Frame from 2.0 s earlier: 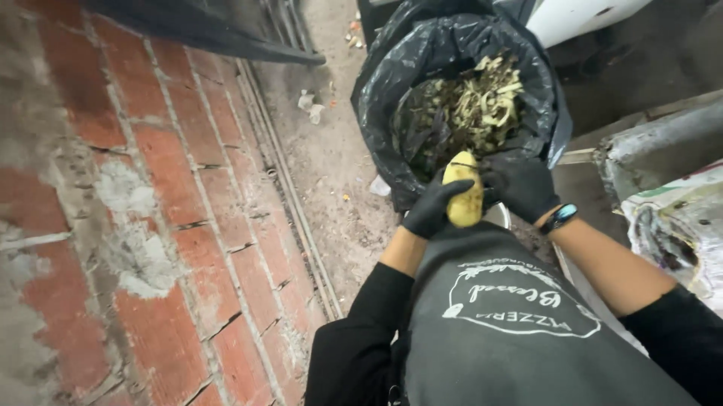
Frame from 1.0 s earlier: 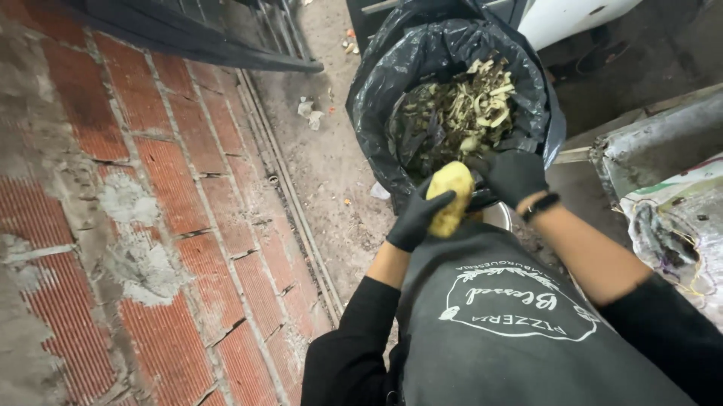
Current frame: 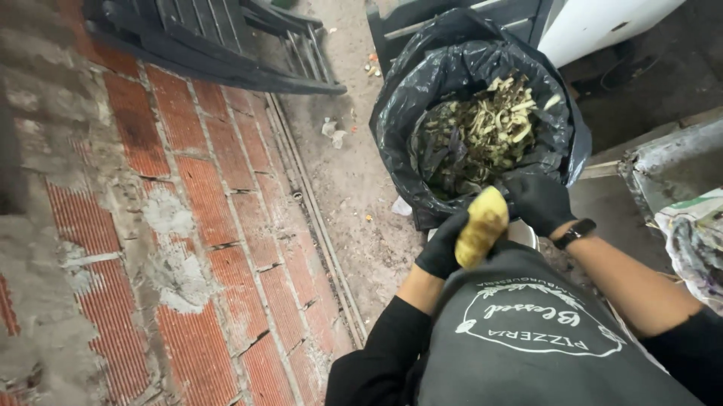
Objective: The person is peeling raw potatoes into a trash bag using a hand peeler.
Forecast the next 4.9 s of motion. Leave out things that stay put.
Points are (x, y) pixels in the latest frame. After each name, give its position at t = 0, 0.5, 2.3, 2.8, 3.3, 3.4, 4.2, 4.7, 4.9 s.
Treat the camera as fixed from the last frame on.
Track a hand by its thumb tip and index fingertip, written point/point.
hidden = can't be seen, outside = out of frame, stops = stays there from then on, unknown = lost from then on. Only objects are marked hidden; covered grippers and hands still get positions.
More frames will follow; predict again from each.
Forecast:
peeled yellow potato: (481, 227) (470, 217) (472, 240) hidden hidden hidden hidden hidden hidden
black hand peeler: (497, 180) (500, 176) (548, 226) (603, 403) outside outside outside stops
left hand: (461, 210)/(488, 206) (454, 202)/(473, 192) (464, 257)/(458, 241) (510, 274)/(509, 268) (647, 288)/(638, 271) (653, 287)/(642, 271) (708, 261)/(683, 263) (680, 263)/(671, 278) (622, 257)/(634, 271)
right hand: (506, 189)/(507, 186) (507, 179)/(510, 178) (566, 241)/(559, 244) (607, 403)/outside outside outside outside outside outside

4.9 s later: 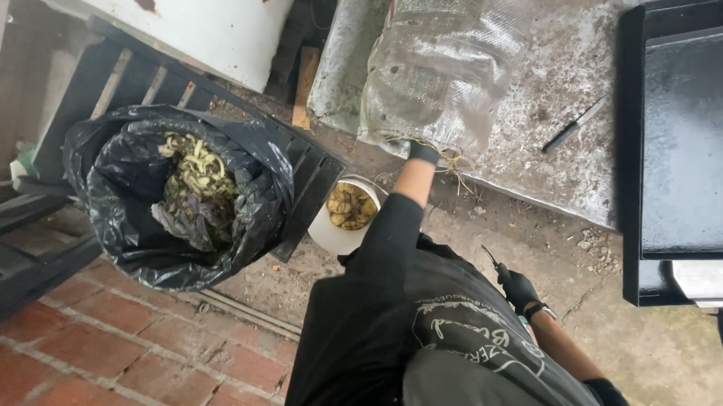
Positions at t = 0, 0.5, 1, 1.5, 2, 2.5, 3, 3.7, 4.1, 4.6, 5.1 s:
oblong potato: hidden (307, 183) (238, 238) (181, 259) outside outside (207, 257) (273, 225) (255, 222) (247, 238) (265, 226)
black hand peeler: (494, 261) (482, 210) (364, 187) (336, 203) (306, 223) (269, 248) (218, 283) (224, 279) (228, 277) (254, 214) (242, 237)
left hand: (437, 100)/(458, 99) (284, 186)/(300, 164) (209, 238)/(214, 219) (167, 274)/(167, 251) outside outside (181, 261)/(182, 242) (240, 222)/(248, 208) (224, 225)/(231, 209) (220, 234)/(226, 223) (231, 227)/(245, 208)
right hand: (500, 262)/(498, 282) (479, 208)/(489, 226) (363, 190)/(378, 192) (343, 209)/(348, 205) (330, 143)/(323, 137) (300, 181)/(285, 174) (238, 283)/(218, 272) (255, 213)/(256, 204) (230, 281)/(223, 267) (256, 216)/(270, 204) (254, 203)/(258, 191)

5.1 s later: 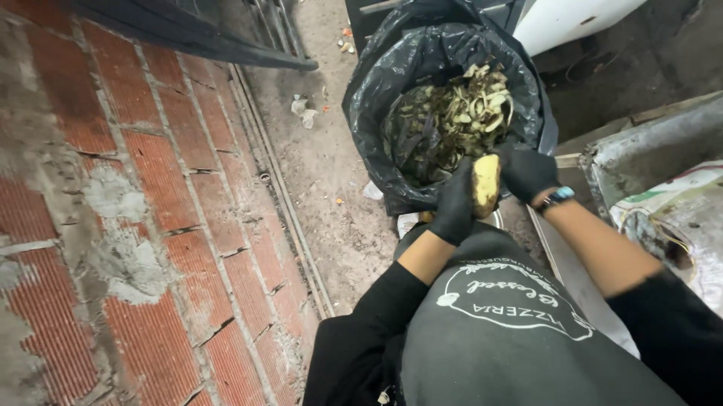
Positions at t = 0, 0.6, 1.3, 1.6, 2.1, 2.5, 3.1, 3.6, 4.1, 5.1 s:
oblong potato: (486, 184) (443, 175) (461, 167) (452, 172) (458, 167) (458, 173) (452, 167) (456, 165) (461, 174) (459, 167)
black hand peeler: (477, 173) (453, 177) (485, 194) (468, 161) (470, 162) (472, 162) (466, 177) (490, 145) (485, 154) (473, 175)
left hand: (465, 160)/(487, 160) (428, 155)/(447, 153) (446, 150)/(468, 146) (438, 155)/(459, 149) (442, 149)/(469, 146) (445, 158)/(466, 155) (436, 154)/(456, 151) (442, 151)/(462, 148) (449, 162)/(471, 160) (445, 151)/(466, 148)
right hand: (498, 164)/(501, 161) (472, 181)/(476, 182) (501, 185)/(495, 177) (474, 168)/(477, 164) (504, 152)/(507, 156) (480, 163)/(485, 162) (481, 182)/(476, 175) (494, 147)/(501, 156) (473, 147)/(483, 147) (483, 182)/(485, 173)

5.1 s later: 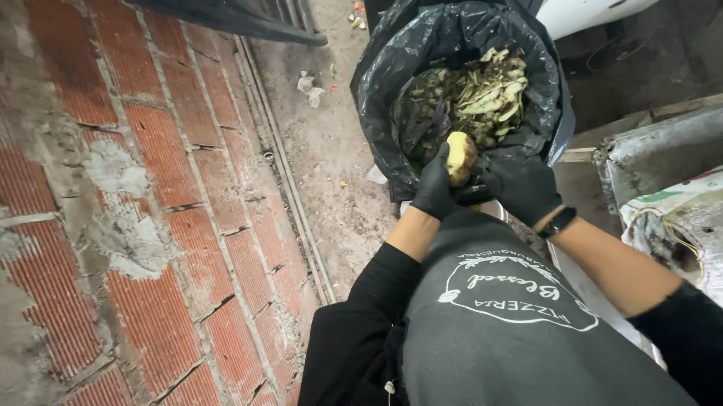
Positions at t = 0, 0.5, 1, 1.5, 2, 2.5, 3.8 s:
oblong potato: (459, 158) (446, 161) (439, 162) (458, 157) (456, 160) (448, 163) (453, 160)
black hand peeler: (474, 167) (477, 159) (473, 160) (469, 161) (482, 134) (463, 164) (474, 179)
left hand: (445, 140)/(467, 139) (436, 144)/(456, 143) (430, 145)/(449, 145) (443, 142)/(461, 140) (444, 145)/(464, 142) (437, 142)/(455, 144) (439, 142)/(460, 141)
right hand: (484, 175)/(487, 165) (486, 149)/(492, 157) (461, 153)/(458, 152) (486, 164)/(489, 163) (490, 144)/(494, 149) (472, 166)/(479, 165) (491, 172)/(492, 172)

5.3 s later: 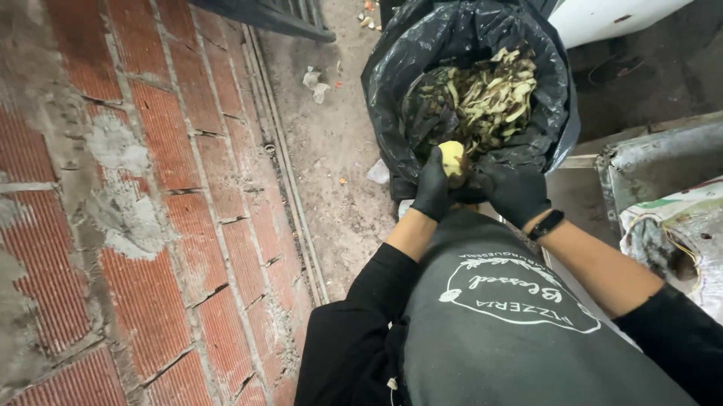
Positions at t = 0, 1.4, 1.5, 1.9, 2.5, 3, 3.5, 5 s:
oblong potato: (453, 162) (456, 175) (465, 172) (455, 163) (456, 175) (470, 176) (482, 177) (449, 167)
black hand peeler: (470, 175) hidden hidden (484, 168) (476, 149) hidden hidden (489, 171)
left hand: (437, 146)/(459, 148) (442, 156)/(461, 155) (450, 153)/(472, 150) (440, 148)/(463, 142) (440, 160)/(451, 154) (454, 161)/(470, 154) (499, 191)/(482, 153) (443, 168)/(445, 148)
right hand: (475, 177)/(478, 171) (475, 158)/(479, 157) (486, 150)/(491, 154) (503, 165)/(499, 166) (476, 149)/(492, 157) (484, 157)/(485, 156) (502, 163)/(493, 148) (496, 164)/(500, 171)

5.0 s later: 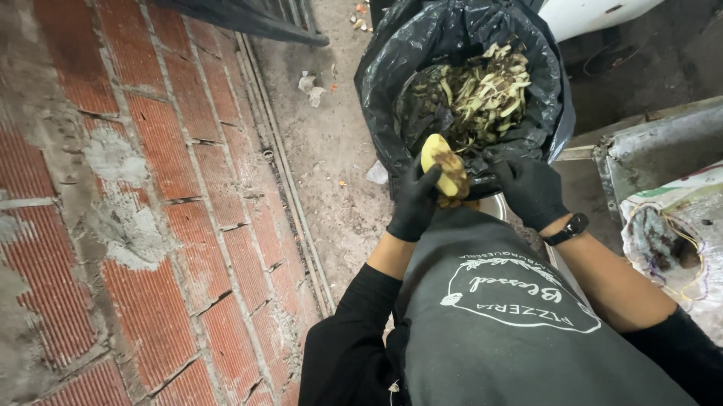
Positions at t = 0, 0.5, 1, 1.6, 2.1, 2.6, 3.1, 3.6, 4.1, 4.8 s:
oblong potato: (445, 168) (457, 177) (460, 182) (462, 174) (453, 175) (452, 180) (456, 188) (451, 180) (447, 183) (454, 181)
black hand peeler: (486, 170) (491, 175) (471, 176) (479, 161) (477, 155) (462, 166) (474, 185) (461, 174) (459, 172) (469, 166)
left hand: (439, 170)/(441, 149) (458, 195)/(441, 168) (472, 198)/(457, 171) (483, 189)/(464, 161) (469, 188)/(461, 169) (465, 183)/(463, 172) (466, 192)/(466, 178) (465, 187)/(454, 165) (463, 186)/(455, 169) (469, 196)/(461, 167)
right hand: (492, 163)/(498, 170) (497, 169)/(498, 181) (477, 179)/(485, 180) (493, 164)/(489, 167) (489, 161)/(495, 168) (479, 172)/(472, 169) (481, 178)/(476, 173) (471, 179)/(471, 171) (476, 174)/(476, 179) (471, 165)/(483, 170)

